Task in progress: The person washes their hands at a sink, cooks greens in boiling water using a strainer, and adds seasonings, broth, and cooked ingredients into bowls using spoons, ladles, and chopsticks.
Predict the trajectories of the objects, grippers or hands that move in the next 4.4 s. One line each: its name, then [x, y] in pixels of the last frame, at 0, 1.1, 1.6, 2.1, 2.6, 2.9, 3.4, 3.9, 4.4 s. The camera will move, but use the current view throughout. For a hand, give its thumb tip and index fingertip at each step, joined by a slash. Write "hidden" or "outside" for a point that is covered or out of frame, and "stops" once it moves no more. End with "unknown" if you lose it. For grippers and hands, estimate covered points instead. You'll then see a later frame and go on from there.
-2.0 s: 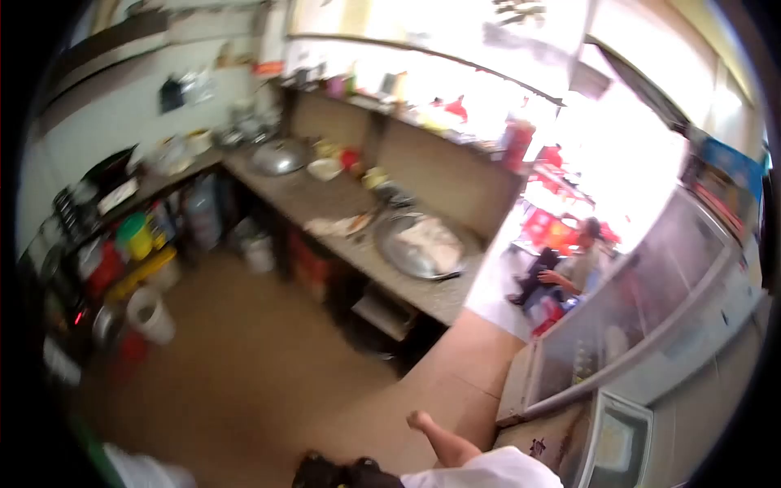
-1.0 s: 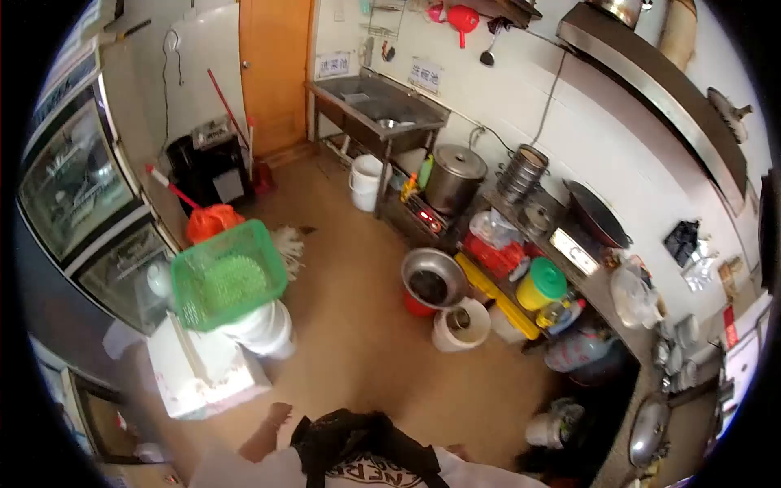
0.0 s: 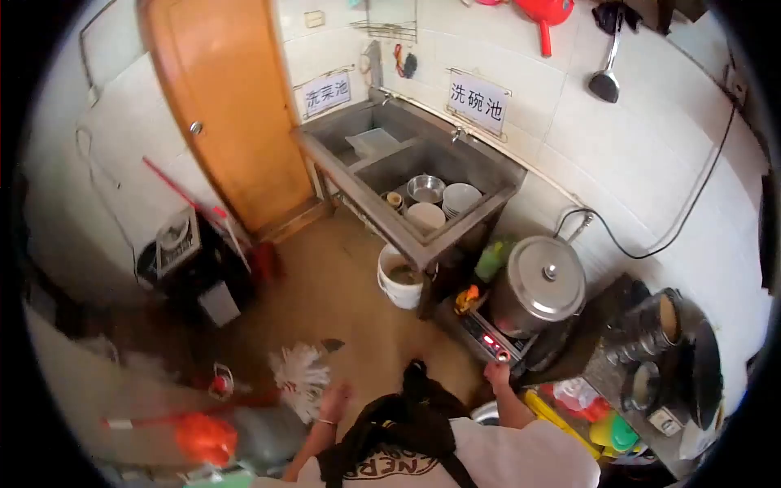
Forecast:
left hand: [345, 385]/[347, 384] [448, 155]/[451, 158] [454, 154]/[457, 162] [449, 154]/[450, 158] [454, 163]/[453, 167] [438, 166]/[437, 172] [406, 178]/[407, 183] [464, 254]/[461, 253] [530, 455]/[528, 451]
right hand: [489, 361]/[489, 367] [458, 153]/[459, 155] [455, 161]/[451, 166] [449, 152]/[445, 157] [458, 145]/[464, 139] [443, 136]/[449, 133] [414, 192]/[414, 196] [460, 326]/[473, 324] unknown

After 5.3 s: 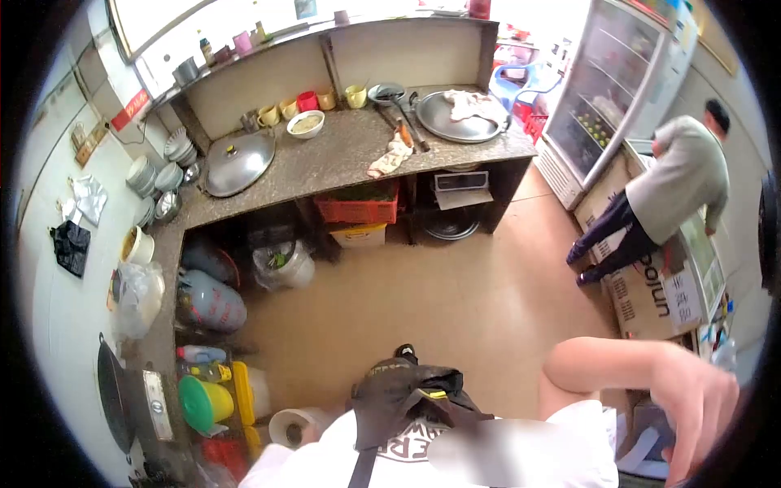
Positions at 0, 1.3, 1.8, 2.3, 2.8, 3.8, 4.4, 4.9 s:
wire strainer with wooden handle: [392, 117] [392, 117] [392, 117] [396, 112] [425, 93] [533, 101] [479, 114] [463, 133]
large steel pot lid: [461, 117] [461, 117] [461, 117] [461, 117] [461, 117] [437, 94] [320, 125] [302, 143]
white cloth with red stripes: [475, 106] [475, 106] [475, 106] [475, 106] [475, 106] [452, 81] [331, 102] [311, 119]
left hand: [323, 398]/[325, 401] [363, 249]/[363, 257] [358, 223]/[359, 232] [331, 193]/[332, 200] [395, 116]/[393, 118] [447, 79]/[442, 72] [313, 105]/[307, 99] [290, 123]/[283, 118]

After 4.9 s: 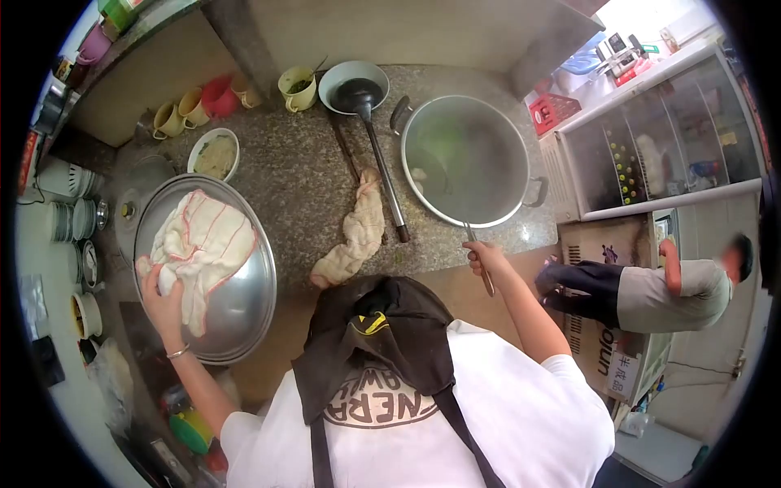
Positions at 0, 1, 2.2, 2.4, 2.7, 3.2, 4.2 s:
wire strainer with wooden handle: [471, 234] [449, 168] [471, 185] [493, 190] [458, 176] [460, 212] [475, 212]
large steel pot lid: [205, 268] [194, 280] [198, 280] [201, 275] [205, 275] [203, 287] [206, 281]
white cloth with red stripes: [203, 250] [190, 267] [194, 266] [198, 259] [203, 260] [201, 272] [207, 265]
bunch of leafy greens: [442, 144] [442, 144] [442, 144] [442, 144] [442, 144] [439, 150] [434, 164]
boiled wonton: [419, 178] [406, 115] hidden hidden hidden hidden hidden
left hand: [173, 282]/[159, 266] [168, 291]/[155, 276] [170, 291]/[158, 276] [171, 284]/[158, 268] [174, 287]/[163, 269] [175, 300]/[164, 282] [178, 292]/[166, 274]
right hand: [469, 242]/[468, 247] [466, 208]/[450, 211] [456, 225]/[454, 224] [476, 201]/[472, 211] [456, 189]/[452, 197] [468, 247]/[467, 255] [487, 231]/[471, 236]

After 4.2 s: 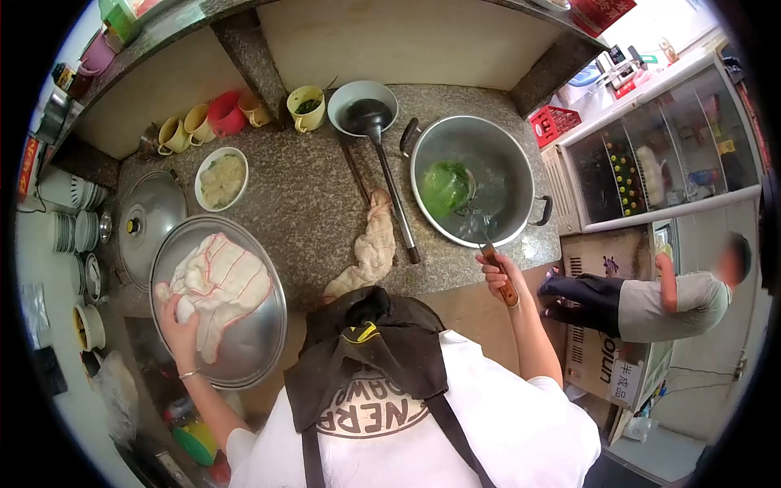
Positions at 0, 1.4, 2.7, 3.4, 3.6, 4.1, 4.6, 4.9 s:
wire strainer with wooden handle: [483, 234] [504, 224] [491, 233] [489, 227] stops
large steel pot lid: [218, 303] [222, 285] stops
white cloth with red stripes: [221, 288] [231, 267] [230, 268] stops
bunch of leafy greens: [444, 188] [495, 161] [485, 172] [480, 163] [486, 165] [487, 166] [484, 168] [483, 160]
left hand: [193, 316]/[179, 298] [199, 292]/[188, 275] [202, 292]/[191, 275] stops
right hand: [496, 253]/[480, 259] [519, 257]/[503, 246] [506, 259]/[492, 256] [500, 260]/[484, 259] stops

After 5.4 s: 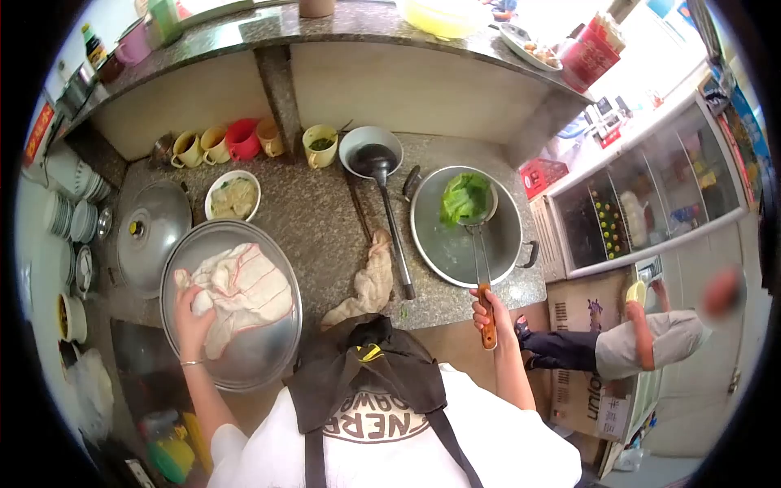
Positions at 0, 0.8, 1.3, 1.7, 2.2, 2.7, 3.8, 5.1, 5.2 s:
wire strainer with wooden handle: [480, 256] [292, 215] [283, 202] [310, 200] [471, 273] [457, 285] [470, 284] [468, 277] [473, 276]
large steel pot lid: [231, 305] [212, 340] [209, 352] [213, 341] [223, 328] [233, 311] [231, 315] [224, 322] [226, 320]
white cloth with red stripes: [238, 292] [216, 328] [211, 339] [218, 328] [228, 314] [235, 300] [232, 303] [223, 309] [224, 306]
bunch of leafy greens: [465, 199] [234, 177] [235, 197] stops
left hand: [208, 310]/[199, 292] [202, 347]/[189, 335] [202, 357]/[187, 346] [201, 353]/[188, 339] [200, 336]/[189, 319] [203, 317]/[194, 297] [203, 322]/[193, 302] [196, 331]/[183, 313] [198, 328]/[186, 309]
right hand: [488, 290]/[472, 292] [304, 253]/[303, 254] [297, 244]/[300, 224] [330, 261]/[333, 243] [460, 318]/[470, 308] [453, 333]/[464, 322] [469, 338]/[482, 320] [475, 286]/[471, 290] [475, 290]/[471, 292]

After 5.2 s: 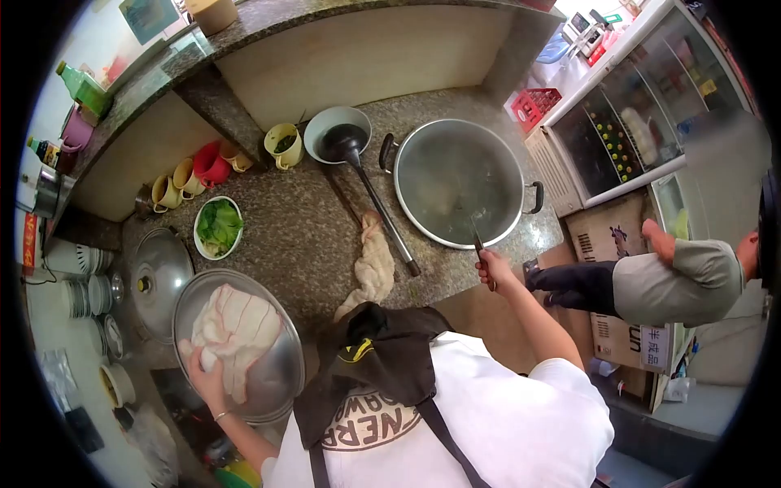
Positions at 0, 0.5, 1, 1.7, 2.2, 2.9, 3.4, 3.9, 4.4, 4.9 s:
wire strainer with wooden handle: [476, 237] [494, 205] [427, 182] [363, 214] stops
large steel pot lid: [238, 346] [238, 344] [235, 351] [292, 272] [460, 188] [452, 187] [458, 187] stops
white cloth with red stripes: [233, 334] [235, 333] [229, 339] [309, 268] [494, 188] [476, 182] [482, 185] [489, 189] [486, 179] [486, 179]
left hand: [215, 362]/[199, 349] [216, 359]/[201, 346] [213, 369]/[197, 355] [277, 284]/[265, 260] [481, 177]/[482, 157] [470, 168]/[472, 152] unknown
right hand: [480, 253]/[476, 255] [488, 256]/[501, 240] [431, 250]/[444, 228] [420, 296]/[419, 289] [483, 301]/[480, 303] [452, 255]/[451, 261] [450, 253]/[448, 258] [442, 269]/[441, 268] [486, 317]/[484, 320] [395, 343]/[400, 339]

